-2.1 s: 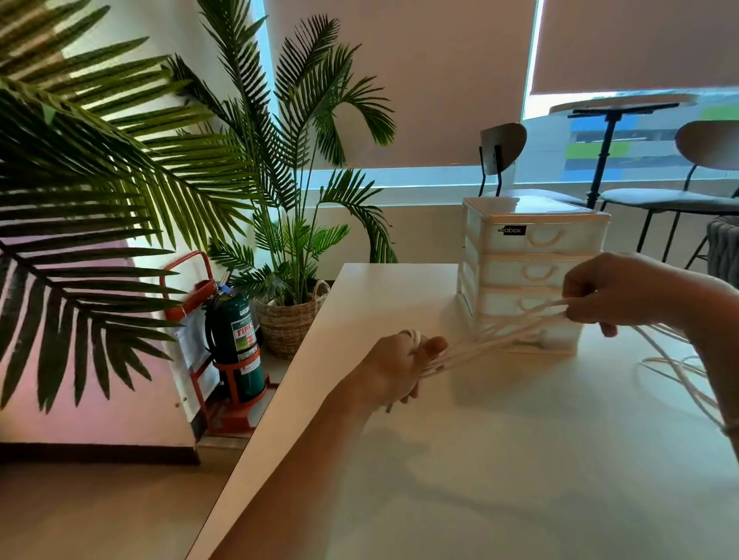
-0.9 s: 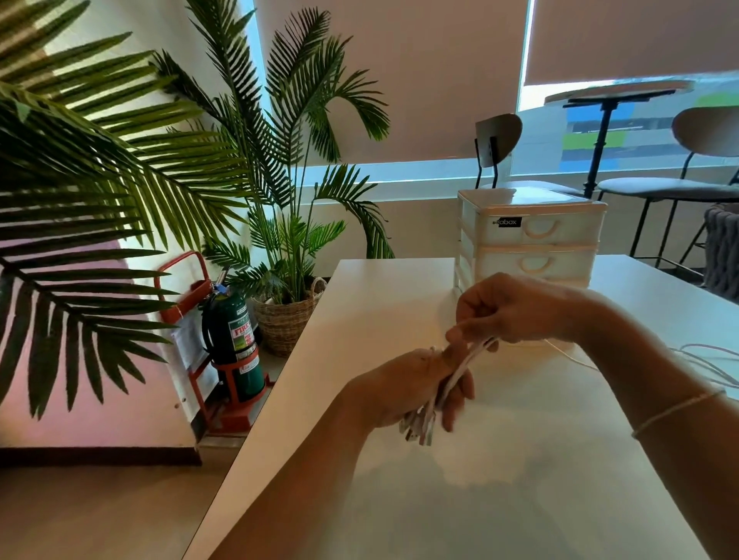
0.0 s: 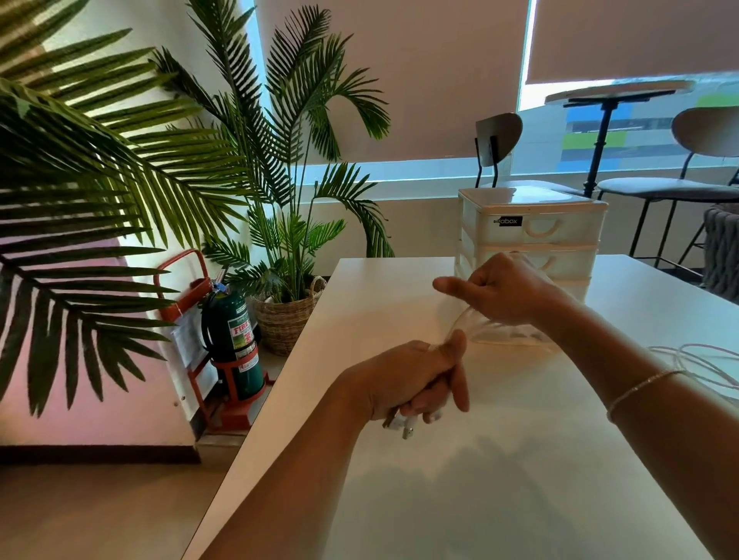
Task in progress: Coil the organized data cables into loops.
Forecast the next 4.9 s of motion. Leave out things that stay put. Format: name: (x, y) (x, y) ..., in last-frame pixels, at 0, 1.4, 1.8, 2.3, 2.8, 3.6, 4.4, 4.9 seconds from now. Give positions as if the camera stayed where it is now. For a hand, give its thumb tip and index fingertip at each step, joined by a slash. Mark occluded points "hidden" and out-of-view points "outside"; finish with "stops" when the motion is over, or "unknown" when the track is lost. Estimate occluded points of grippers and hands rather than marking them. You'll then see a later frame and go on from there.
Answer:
bundle of white USB cables: (457, 322) (438, 344) (443, 299) (425, 285) (418, 320) (448, 345) (448, 351) (428, 398)
left hand: (466, 332)/(470, 407) (465, 354)/(448, 410) (415, 296)/(422, 371) (378, 279)/(403, 347) (418, 294)/(427, 372) (497, 372)/(518, 400) (505, 370)/(514, 414) (432, 297)/(450, 353)
right hand: (433, 275)/(482, 309) (421, 325)/(436, 338) (464, 313)/(490, 325) (569, 327)/(605, 326) (399, 274)/(419, 330) (419, 307)/(448, 331) (424, 306)/(448, 346) (430, 296)/(412, 341)

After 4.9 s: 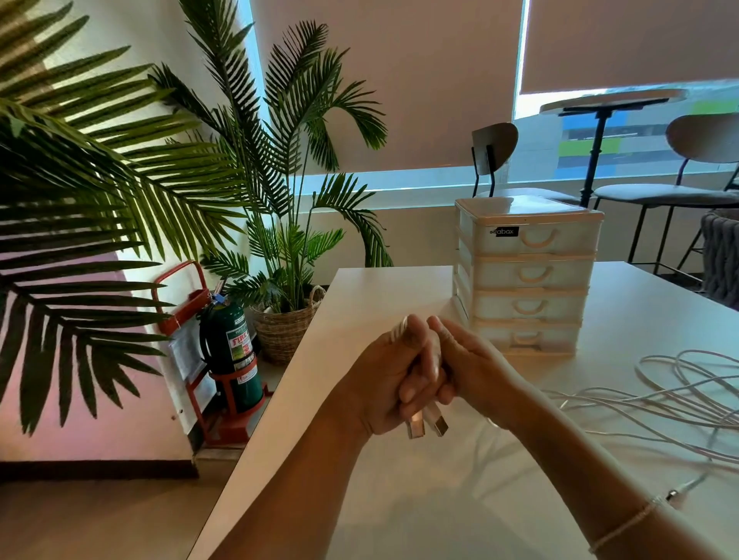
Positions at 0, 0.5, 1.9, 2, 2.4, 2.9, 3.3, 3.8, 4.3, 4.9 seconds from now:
bundle of white USB cables: (425, 416) (420, 407) (407, 349) (408, 349) (397, 338) (400, 306) (409, 337) (408, 314) (387, 353) (420, 394)
left hand: (428, 312)/(446, 370) (416, 301)/(442, 357) (374, 278)/(406, 305) (375, 275)/(407, 308) (363, 275)/(387, 315) (339, 262)/(365, 301) unknown
right hand: (426, 310)/(409, 356) (428, 309)/(414, 340) (407, 344)/(404, 350) (408, 351)/(407, 345) (431, 377)/(427, 380) (605, 429)/(610, 400) (393, 337)/(376, 294) (435, 303)/(411, 336) (398, 343)/(396, 387) (423, 416)/(424, 437)

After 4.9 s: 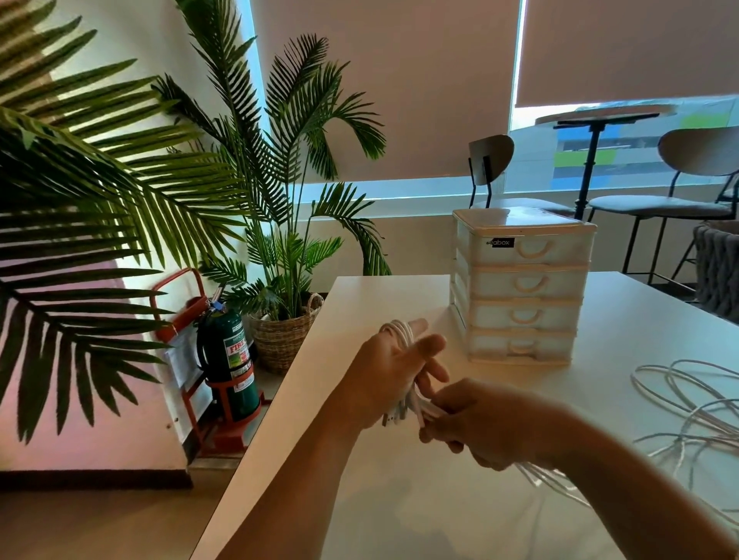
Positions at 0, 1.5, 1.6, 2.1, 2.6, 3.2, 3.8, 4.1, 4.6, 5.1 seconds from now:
bundle of white USB cables: (418, 402) (470, 361) (437, 389) (432, 388) (441, 359) (437, 326) (467, 321) (489, 293) (482, 284) (489, 271)
left hand: (448, 339)/(443, 323) (452, 355)/(447, 418) (439, 342)/(443, 412) (445, 341)/(446, 406) (431, 343)/(416, 387) (396, 318)/(406, 368) (398, 313)/(410, 355) (410, 279)/(416, 324) (366, 261)/(379, 296) (425, 249)/(460, 286)
right hand: (421, 424)/(422, 445) (500, 354)/(483, 308) (444, 351)/(425, 342) (427, 352)/(443, 366) (470, 369)/(501, 384) (576, 346)/(594, 362) (650, 287)/(706, 311) outside outside (732, 196)/outside

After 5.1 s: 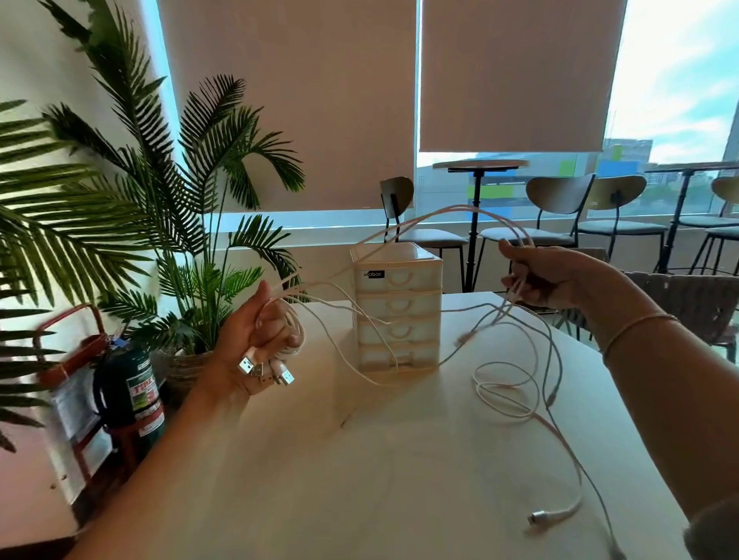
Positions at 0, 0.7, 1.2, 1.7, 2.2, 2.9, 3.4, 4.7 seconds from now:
bundle of white USB cables: (341, 300) (332, 310) (336, 308) (353, 332) (369, 343) (369, 328) (357, 365) (354, 360)
left hand: (290, 286)/(308, 313) (296, 287)/(313, 319) (304, 276)/(301, 319) (378, 370)/(346, 393) (397, 388)/(373, 401) (372, 338)/(361, 378) (386, 377)/(372, 396) (380, 372)/(373, 399)
right hand: (497, 244)/(521, 269) (519, 363)/(532, 335) (353, 338)/(336, 335) (336, 281)/(370, 299) (353, 249)/(386, 294) (374, 294)/(389, 343) (344, 353)/(357, 359) (352, 335)/(341, 327)

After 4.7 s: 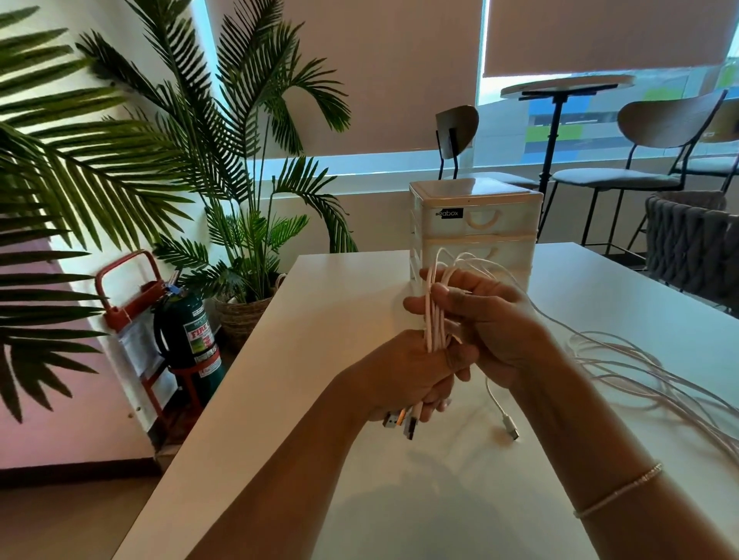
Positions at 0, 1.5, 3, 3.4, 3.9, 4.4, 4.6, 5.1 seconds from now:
bundle of white USB cables: (435, 323) (436, 362) (427, 335) (379, 312) (370, 331) (362, 330) (366, 334) (371, 350)
left hand: (473, 341)/(461, 376) (441, 307)/(455, 402) (395, 283)/(403, 349) (351, 265)/(364, 321) (352, 278)/(397, 256) (338, 276)/(383, 256) (348, 274)/(390, 260) (373, 283)/(387, 261)
right hand: (436, 290)/(417, 279) (448, 340)/(441, 343) (385, 280)/(379, 323) (399, 281)/(378, 329) (393, 301)/(380, 342) (370, 340)/(370, 343) (370, 337)/(373, 358) (378, 360)/(384, 395)

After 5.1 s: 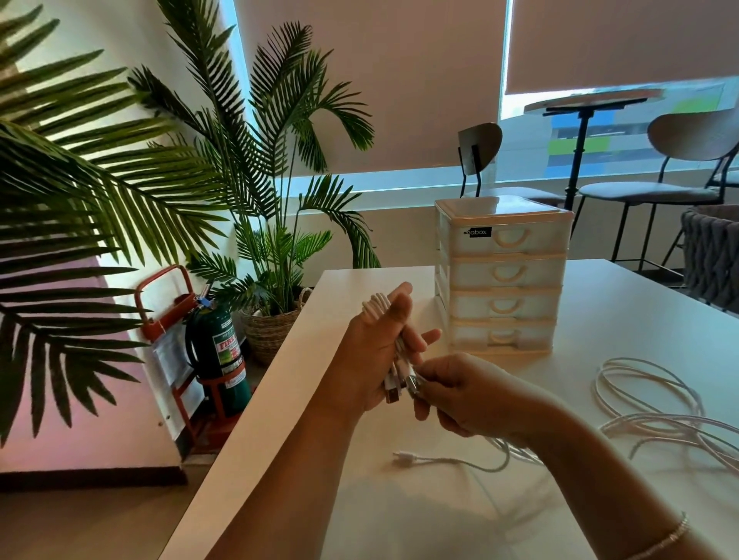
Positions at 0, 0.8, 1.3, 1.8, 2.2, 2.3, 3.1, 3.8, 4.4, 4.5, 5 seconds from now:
bundle of white USB cables: (404, 367) (492, 343) (493, 331) (451, 369) (460, 365) (459, 365) (470, 369) (463, 391) (485, 411) (495, 414) (492, 357)
left hand: (410, 303)/(418, 279) (484, 352)/(445, 387) (487, 335)/(500, 412) (437, 316)/(475, 403) (483, 372)/(466, 403) (485, 389)/(458, 405) (496, 396)/(477, 434) (502, 425)/(464, 440) (499, 436)/(478, 461) (495, 432)/(478, 461) (492, 415)/(466, 439)
right hand: (410, 378)/(416, 413) (531, 323)/(534, 313) (512, 248)/(549, 275) (445, 327)/(451, 346) (448, 336)/(492, 354) (454, 328)/(494, 350) (497, 296)/(513, 336) (463, 389)/(447, 378) (501, 385)/(477, 406) (507, 399)/(482, 417) (574, 282)/(595, 283)

